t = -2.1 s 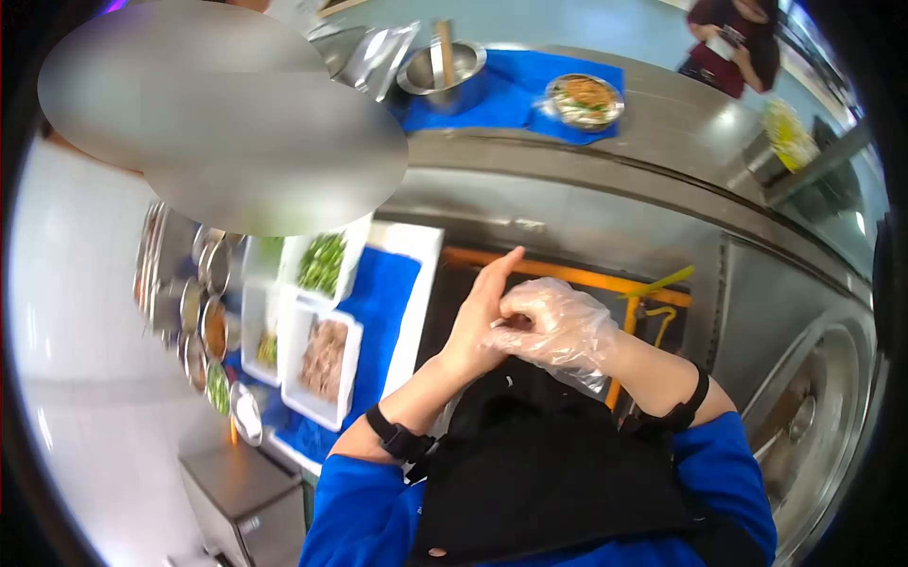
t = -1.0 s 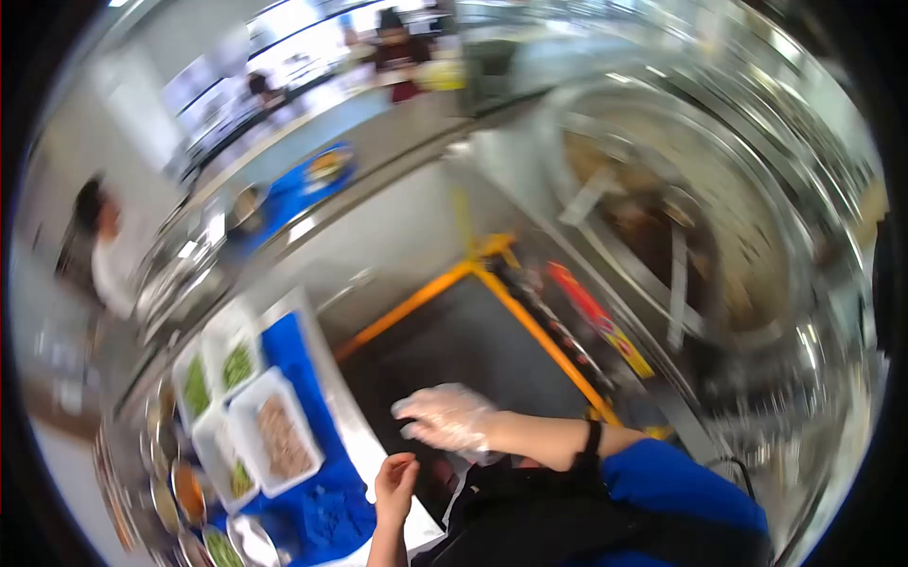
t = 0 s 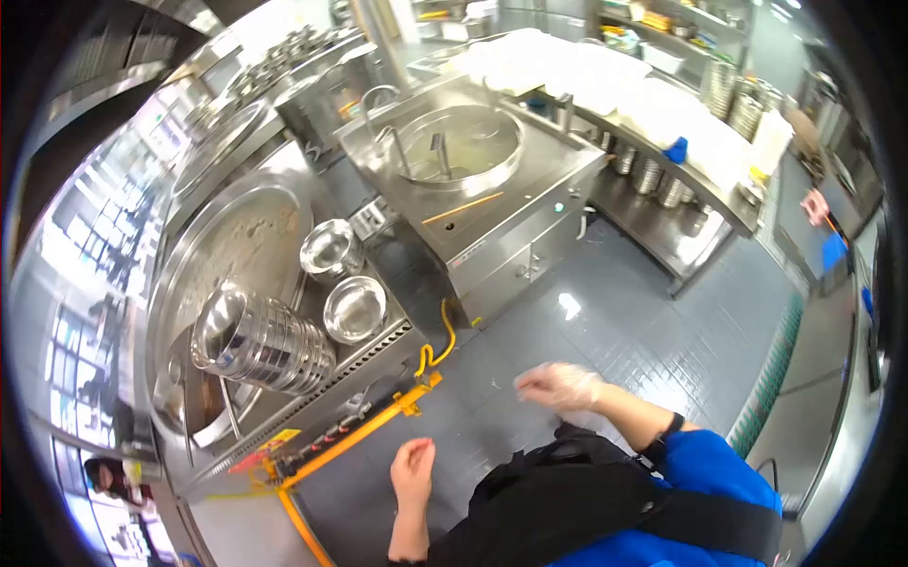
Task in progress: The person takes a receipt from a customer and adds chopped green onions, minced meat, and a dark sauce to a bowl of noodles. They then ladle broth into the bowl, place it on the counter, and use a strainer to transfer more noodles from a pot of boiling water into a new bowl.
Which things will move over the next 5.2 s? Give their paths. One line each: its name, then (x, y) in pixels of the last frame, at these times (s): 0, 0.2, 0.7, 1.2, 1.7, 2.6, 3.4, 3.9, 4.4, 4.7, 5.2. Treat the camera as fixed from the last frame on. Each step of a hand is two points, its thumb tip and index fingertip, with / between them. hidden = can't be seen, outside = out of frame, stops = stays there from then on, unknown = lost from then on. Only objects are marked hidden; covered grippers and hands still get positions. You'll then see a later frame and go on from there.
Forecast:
steel serving bowl: (326, 245) (326, 245) (326, 245) (323, 258) (303, 238) (470, 159) (468, 160) (456, 163) (459, 163) (463, 165) (441, 188)
perforated steel noodle strainer: (451, 173) (451, 173) (451, 173) (449, 165) (459, 138) (484, 116) (479, 120) (474, 131) (471, 137) (475, 139) (456, 134)
portion of yellow noodles: hidden hidden hidden hidden (456, 125) (477, 102) (472, 109) (470, 119) (468, 121) (471, 124) (455, 123)
left hand: (431, 449)/(425, 443) (452, 363)/(444, 357) (332, 277)/(312, 278) (308, 284)/(304, 287) (297, 269)/(292, 271) (472, 176)/(460, 179) (462, 171)/(445, 179) (451, 176)/(434, 186) (453, 178)/(437, 186) (457, 183)/(443, 190) (443, 210)/(426, 221)
right hand: (527, 396)/(521, 388) (584, 311)/(577, 308) (515, 172)/(512, 179) (441, 154)/(430, 160) (475, 143)/(473, 148) (523, 114)/(527, 120) (515, 123)/(521, 131) (504, 128)/(510, 135) (502, 134)/(508, 144) (503, 141)/(508, 146) (460, 114)/(464, 127)

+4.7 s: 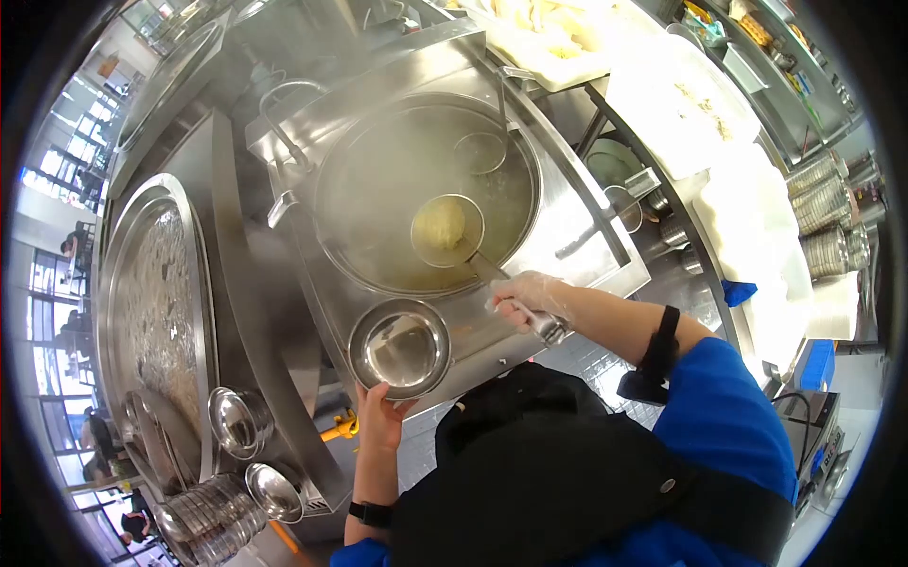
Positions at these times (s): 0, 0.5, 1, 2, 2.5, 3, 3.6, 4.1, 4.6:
steel serving bowl: (400, 347) (358, 390) (360, 380) (358, 325) stops
perforated steel noodle strainer: (447, 231) (380, 271) (372, 275) (358, 255) (388, 250) (393, 244) (396, 226) (388, 226) (407, 227)
long wooden chopsticks: (374, 352) (374, 352) (374, 352) (374, 352) (423, 348) (482, 331) (424, 227) (430, 235) (462, 203)
portion of yellow noodles: (440, 224) (391, 275) (383, 274) (369, 261) (397, 256) (401, 252) (402, 241) (400, 241) (412, 239)
left hand: (385, 384)/(368, 361) (361, 427)/(343, 408) (369, 417)/(353, 404) (355, 371)/(350, 366) (372, 304)/(391, 300) (372, 300)/(389, 302) (402, 305)/(416, 308) (420, 311)/(434, 310) (412, 308)/(426, 313)
right hand: (491, 286)/(496, 305) (404, 259)/(410, 281) (417, 246)/(415, 265) (374, 273)/(372, 282) (454, 340)/(450, 335) (528, 324)/(525, 319) (429, 201)/(445, 227) (425, 217)/(434, 231) (490, 175)/(492, 202)

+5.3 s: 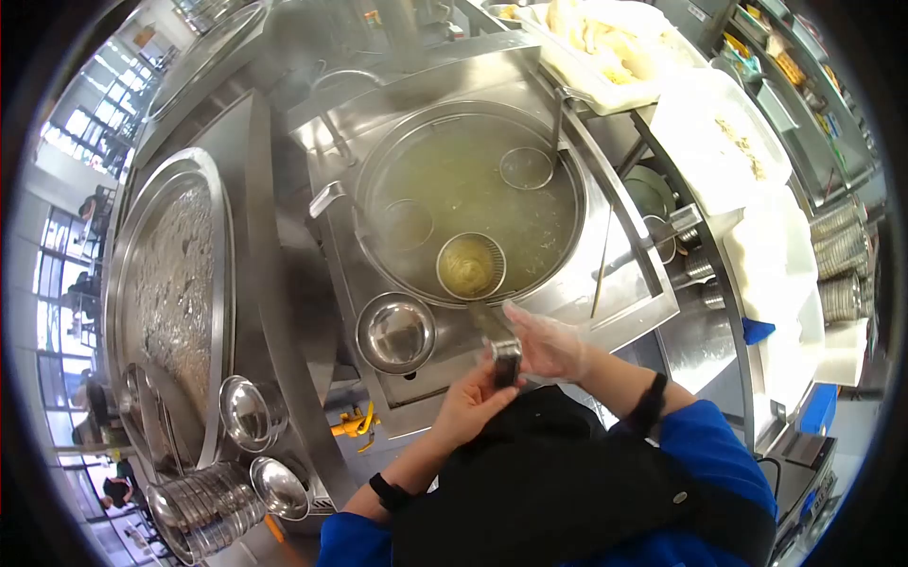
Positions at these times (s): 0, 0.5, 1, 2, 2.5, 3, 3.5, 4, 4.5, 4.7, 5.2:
steel serving bowl: (396, 332) (396, 332) (398, 340) (438, 316) (443, 344) (430, 345) (377, 458) (404, 532) outside outside outside
perforated steel noodle strainer: (471, 266) (498, 238) (516, 223) (442, 161) (413, 162) (452, 161) (346, 315) (308, 359) (343, 382) stops
portion of yellow noodles: (465, 268) (481, 239) (502, 224) (469, 303) (449, 347) (435, 343) (387, 446) (411, 516) outside outside outside
left hand: (510, 391)/(517, 366) (397, 374)/(395, 368) (403, 375)/(386, 359) (398, 338)/(412, 324) (394, 361)/(408, 342) (398, 373)/(394, 340) (379, 486)/(363, 460) (425, 556)/(414, 533) outside outside outside
right hand: (506, 312)/(489, 344) (514, 326)/(522, 333) (542, 314)/(560, 335) (536, 340)/(538, 348) (540, 326)/(542, 315) (534, 356)/(530, 368) (441, 398)/(456, 408) (337, 369)/(338, 366) (298, 381)/(312, 368) (304, 365)/(309, 340) outside

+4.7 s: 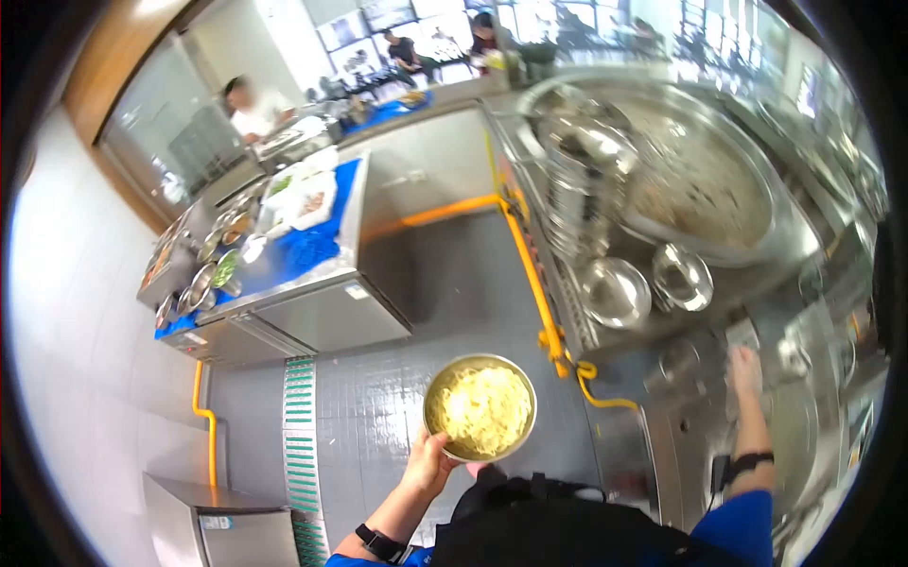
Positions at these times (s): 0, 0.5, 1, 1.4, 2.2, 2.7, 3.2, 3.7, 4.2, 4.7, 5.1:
steel serving bowl: (480, 408) (362, 326) (317, 271) (291, 244) (312, 183) (332, 164) (330, 160) (336, 131) (348, 111) (345, 109) (332, 125)
portion of yellow noodles: (484, 408) (366, 325) (320, 271) (294, 245) (314, 183) (334, 163) (331, 161) (338, 131) (350, 111) (347, 109) (335, 124)
white paper receipt: hidden hidden hidden hidden hidden hidden (399, 61) (399, 61) (399, 60) (402, 48) (419, 54)
left hand: (446, 433)/(446, 412) (332, 344)/(338, 328) (293, 282)/(306, 284) (271, 255)/(282, 256) (291, 188)/(302, 197) (310, 166)/(326, 177) (310, 166)/(316, 175) (322, 130)/(326, 141) (335, 106)/(339, 119) (333, 105)/(336, 118) (319, 120)/(324, 133)
right hand: (734, 348)/(737, 349) (523, 318)/(523, 313) (397, 221)/(399, 223) (356, 190)/(359, 189) (359, 150)/(360, 154) (379, 145)/(380, 148) (379, 127)/(381, 130) (385, 87)/(388, 88) (401, 68)/(407, 73) (405, 56)/(405, 57) (422, 56)/(424, 55)

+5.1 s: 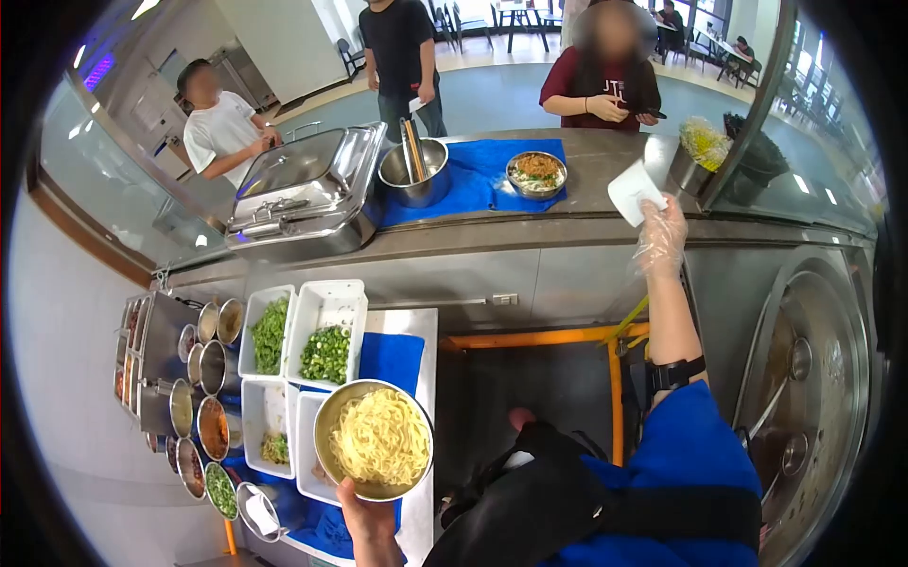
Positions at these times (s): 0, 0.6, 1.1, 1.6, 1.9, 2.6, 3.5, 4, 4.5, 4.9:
steel serving bowl: (373, 439) (353, 546) outside outside outside (228, 564) (196, 521) (178, 508) (148, 458) (133, 429)
portion of yellow noodles: (382, 438) (358, 548) outside outside outside (229, 563) (196, 522) (178, 510) (148, 461) (134, 430)
white paper receipt: (636, 193) (585, 373) outside outside outside (272, 493) stops
handful of chopped green onions: hidden hidden hidden hidden hidden hidden (183, 488) (163, 515) (150, 463) (135, 430)
left hand: (347, 481)/(354, 450) outside/(336, 538) outside outside outside outside (192, 534)/(195, 525) (175, 517)/(179, 509) (142, 466)/(149, 459) (125, 437)/(134, 432)
right hand: (639, 198)/(643, 190) (596, 364)/(592, 351) outside outside outside (233, 497)/(228, 484) (186, 494)/(183, 490) (168, 518)/(159, 512) (133, 462)/(123, 456) (115, 403)/(109, 393)

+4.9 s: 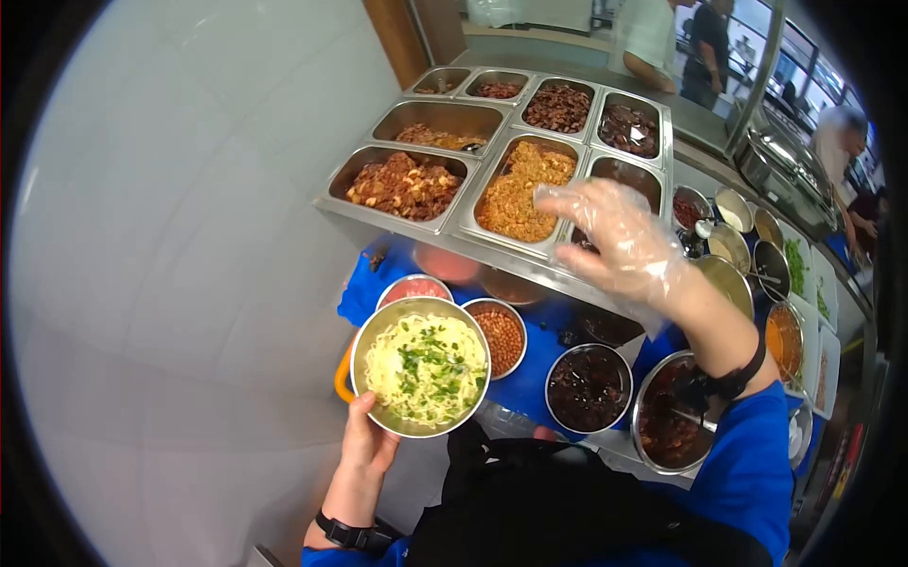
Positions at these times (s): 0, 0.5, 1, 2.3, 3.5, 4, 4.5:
steel serving bowl: (420, 366) (371, 292) (499, 394) (639, 504) (641, 462) (671, 439) (658, 428)
portion of yellow noodles: (423, 369) (375, 292) (502, 394) (639, 500) (640, 462) (667, 442) (656, 431)
handful of chopped green onions: (431, 370) (377, 297) (500, 405) (636, 512) (646, 466) (663, 465) (658, 446)
steel serving spoon: (691, 417) (691, 417) (684, 415) (673, 444) (695, 451) (694, 436) (689, 426)
scoop of minced meat in sauce: hidden hidden hidden hidden (704, 440) (680, 439) (659, 429)
left hand: (370, 393)/(389, 372) (323, 286)/(352, 284) (459, 367)/(485, 354) (620, 489)/(633, 448) (617, 455)/(618, 435) (642, 443)/(642, 416) (628, 429)/(632, 403)
right hand: (565, 250)/(550, 201) (634, 233)/(655, 206) (699, 447)/(708, 440) (692, 471)/(691, 474) (722, 493)/(715, 500) (700, 516)/(714, 493) (699, 457)/(691, 462)

